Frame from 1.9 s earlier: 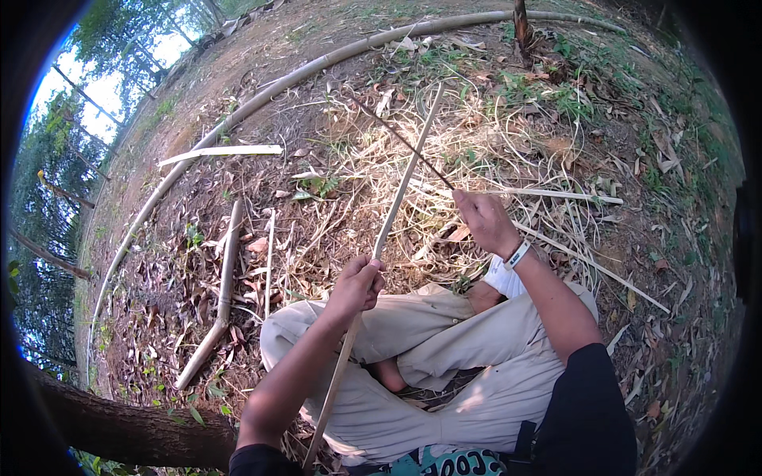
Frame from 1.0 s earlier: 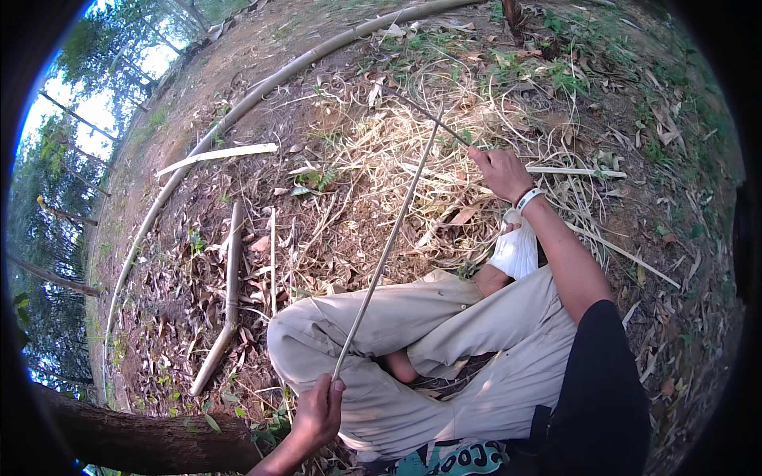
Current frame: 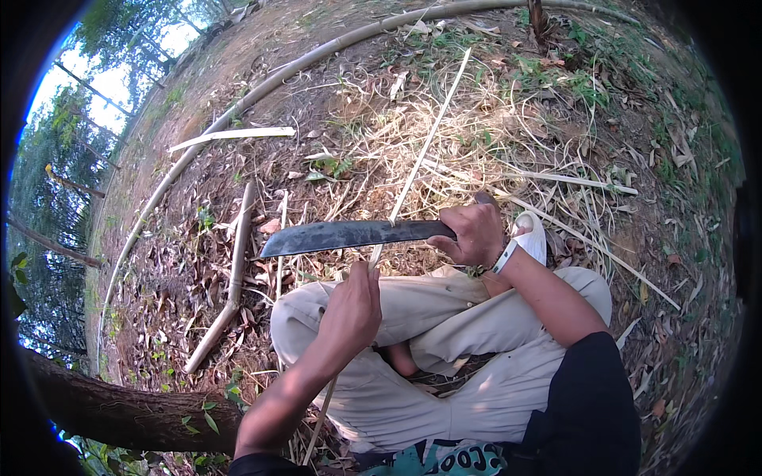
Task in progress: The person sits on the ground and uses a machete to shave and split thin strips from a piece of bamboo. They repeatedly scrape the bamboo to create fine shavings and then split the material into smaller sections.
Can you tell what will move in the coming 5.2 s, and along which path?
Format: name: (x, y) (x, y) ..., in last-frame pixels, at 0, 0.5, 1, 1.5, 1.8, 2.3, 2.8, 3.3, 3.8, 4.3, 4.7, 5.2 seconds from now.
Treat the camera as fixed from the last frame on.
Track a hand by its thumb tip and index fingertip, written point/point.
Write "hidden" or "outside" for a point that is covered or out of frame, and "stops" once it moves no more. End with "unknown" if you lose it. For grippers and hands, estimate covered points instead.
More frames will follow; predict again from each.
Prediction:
machete: (383, 232) (428, 184) (397, 187) (448, 151) (467, 140) (463, 149) (461, 142) (526, 113) (422, 150) (368, 277) (386, 216) (528, 104)
long thin bamboo strip: (376, 252) (352, 269) (334, 284) (364, 286) (351, 300) (338, 315) (328, 310) (340, 278) (352, 286) (365, 277) (366, 271) (309, 300)
left hand: (376, 274)/(367, 273) (321, 375)/(316, 370) (316, 382)/(310, 381) (340, 360)/(332, 363) (315, 395)/(313, 393) (296, 414)/(288, 393) (281, 419)/(273, 405) (288, 388)/(280, 381) (344, 363)/(346, 359) (360, 289)/(372, 298) (352, 318)/(358, 343) (299, 360)/(304, 381)
right hand: (427, 239)/(453, 229) (466, 199)/(489, 194) (434, 222)/(455, 227) (468, 167)/(487, 180) (485, 158)/(505, 172) (480, 174)/(501, 181) (480, 162)/(499, 174) (533, 131)/(520, 162) (462, 184)/(477, 206) (404, 286)/(431, 269) (429, 240)/(456, 232) (536, 124)/(530, 155)

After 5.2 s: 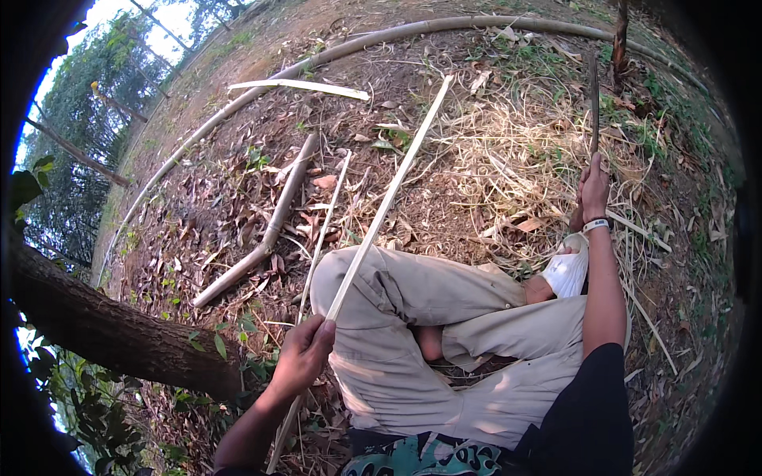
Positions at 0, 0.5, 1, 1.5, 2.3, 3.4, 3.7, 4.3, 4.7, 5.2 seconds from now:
machete: (594, 133) (493, 156) (448, 203) (509, 150) (537, 154) (568, 150) (570, 168) (553, 168) (568, 174) (575, 168)
long thin bamboo strip: (355, 264) (424, 238) (406, 251) (391, 293) (403, 277) (394, 278) (348, 236) (253, 205) (274, 213) (341, 192)
short thick bent bamboo piece: (267, 246) (267, 246) (267, 246) (267, 246) (267, 246) (267, 246) (267, 246) (267, 246) (269, 239) (325, 218)
left hand: (330, 323)/(328, 346) (391, 291)/(383, 315) (347, 344)/(344, 366) (331, 370)/(327, 390) (325, 375)/(321, 395) (295, 351)/(273, 355) (288, 297)/(275, 313) (249, 220)/(247, 211) (274, 234)/(267, 231) (325, 213)/(324, 197)
right hand: (597, 153)/(585, 180) (524, 192)/(539, 211) (492, 228)/(511, 230) (527, 179)/(537, 201) (545, 169)/(529, 202) (544, 180)/(544, 187) (552, 174)/(545, 180) (542, 187)/(540, 194) (557, 189)/(554, 194) (563, 183)/(559, 190)

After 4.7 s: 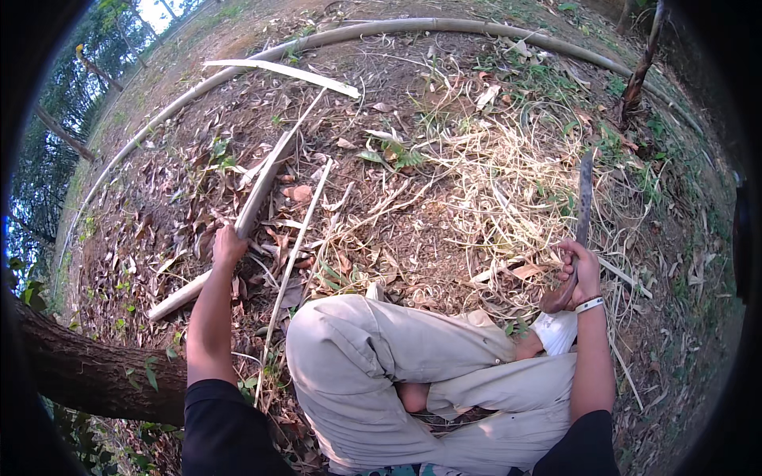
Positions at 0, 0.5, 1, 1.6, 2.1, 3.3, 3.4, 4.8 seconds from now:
machete: (583, 228) (592, 224) (569, 210) (632, 213) (616, 204) (426, 192) (424, 189) (417, 201)
long thin bamboo strip: (244, 214) (326, 203) (321, 211) (408, 185) (385, 205) (313, 258) (314, 259) (313, 270)
short thick bent bamboo piece: (237, 248) (304, 234) (301, 247) (356, 216) (372, 238) (359, 247) stops
left hand: (243, 240)/(235, 235) (305, 228)/(306, 208) (295, 234)/(287, 231) (411, 196)/(409, 183) (339, 212)/(334, 204) (241, 290)/(244, 279) (238, 291)/(243, 277) (346, 260)/(338, 258)
right hand: (569, 241)/(564, 246) (577, 236)/(570, 242) (552, 234)/(550, 242) (610, 224)/(607, 232) (591, 227)/(590, 229) (449, 227)/(452, 217) (447, 226)/(451, 216) (440, 246)/(449, 250)

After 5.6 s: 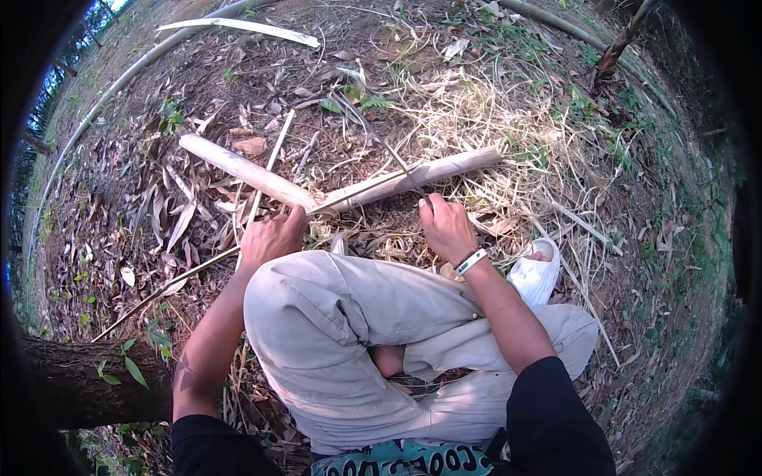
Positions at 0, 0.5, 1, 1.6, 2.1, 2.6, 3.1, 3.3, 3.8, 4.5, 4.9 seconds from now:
machete: (395, 157) (403, 145) (518, 114) (457, 140) (466, 134) (432, 145) (432, 144) (436, 143) (436, 156) (440, 169) (465, 137)
long thin bamboo strip: (264, 236) (207, 171) (255, 81) (306, 179) (274, 199) (262, 188) (271, 180) (273, 180) (272, 182) (263, 176) (258, 173)
short thick bent bamboo piece: (321, 206) (323, 208) (422, 97) (381, 108) (381, 115) stops
left hand: (302, 226)/(294, 219) (213, 187)/(199, 177) (275, 90)/(262, 73) (355, 162)/(348, 159) (338, 171)/(331, 172) (350, 166)/(339, 164) (352, 164)/(349, 161) (359, 163)/(353, 159) (357, 165)/(347, 163) (349, 149)/(329, 157) (348, 146)/(327, 154)
right hand: (425, 202)/(431, 206) (427, 184)/(430, 161) (508, 151)/(525, 142) (448, 168)/(462, 173) (467, 167)/(473, 181) (444, 178)/(449, 187) (446, 179)/(451, 188) (448, 175)/(453, 184) (446, 190)/(451, 196) (458, 207)/(464, 213) (463, 196)/(466, 198)

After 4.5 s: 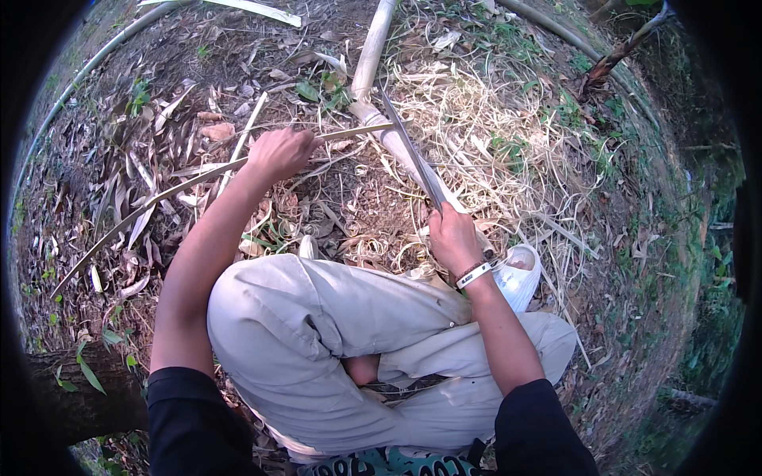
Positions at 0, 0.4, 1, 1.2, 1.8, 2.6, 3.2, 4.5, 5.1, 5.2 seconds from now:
machete: (419, 167) (450, 134) (420, 165) (491, 119) (424, 144) (422, 170) (426, 176) (510, 114) (429, 177) (427, 173)
long thin bamboo strip: (226, 168) (221, 164) (218, 166) (223, 170) (221, 172) (224, 165) (243, 171) (234, 190) (222, 184) (227, 184)
left hand: (321, 140)/(298, 147) (320, 137)/(297, 145) (321, 140)/(301, 140) (317, 145)/(300, 143) (319, 147)/(303, 145) (317, 145)/(307, 146) (325, 147)/(312, 151) (303, 160)/(305, 154) (311, 154)/(310, 154) (315, 155)/(312, 157)
right hand: (437, 208)/(441, 214) (444, 197)/(446, 199) (437, 204)/(442, 205) (465, 174)/(461, 171) (434, 201)/(436, 204) (438, 217)/(444, 220) (439, 225)/(433, 216) (495, 180)/(484, 171) (440, 211)/(439, 225) (442, 213)/(446, 219)

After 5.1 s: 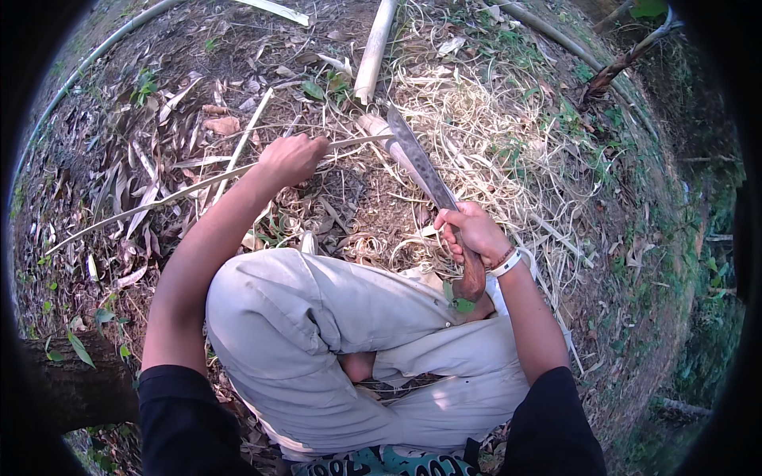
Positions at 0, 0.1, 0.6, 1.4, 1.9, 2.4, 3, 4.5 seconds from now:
machete: (432, 178) (429, 175) (445, 156) (435, 182) (427, 176) (579, 143) (539, 136) (430, 183)
long thin bamboo strip: (226, 176) (231, 176) (235, 177) (234, 178) (246, 182) stops
left hand: (317, 150)/(315, 151) (321, 152)/(317, 154) (334, 148)/(318, 157) (333, 150)/(319, 155) stops
right hand: (441, 213)/(440, 226) (443, 214)/(446, 221) (458, 204)/(461, 206) (445, 212)/(449, 226) (441, 211)/(450, 217) (501, 175)/(486, 195) (498, 170)/(484, 190) (437, 210)/(444, 224)

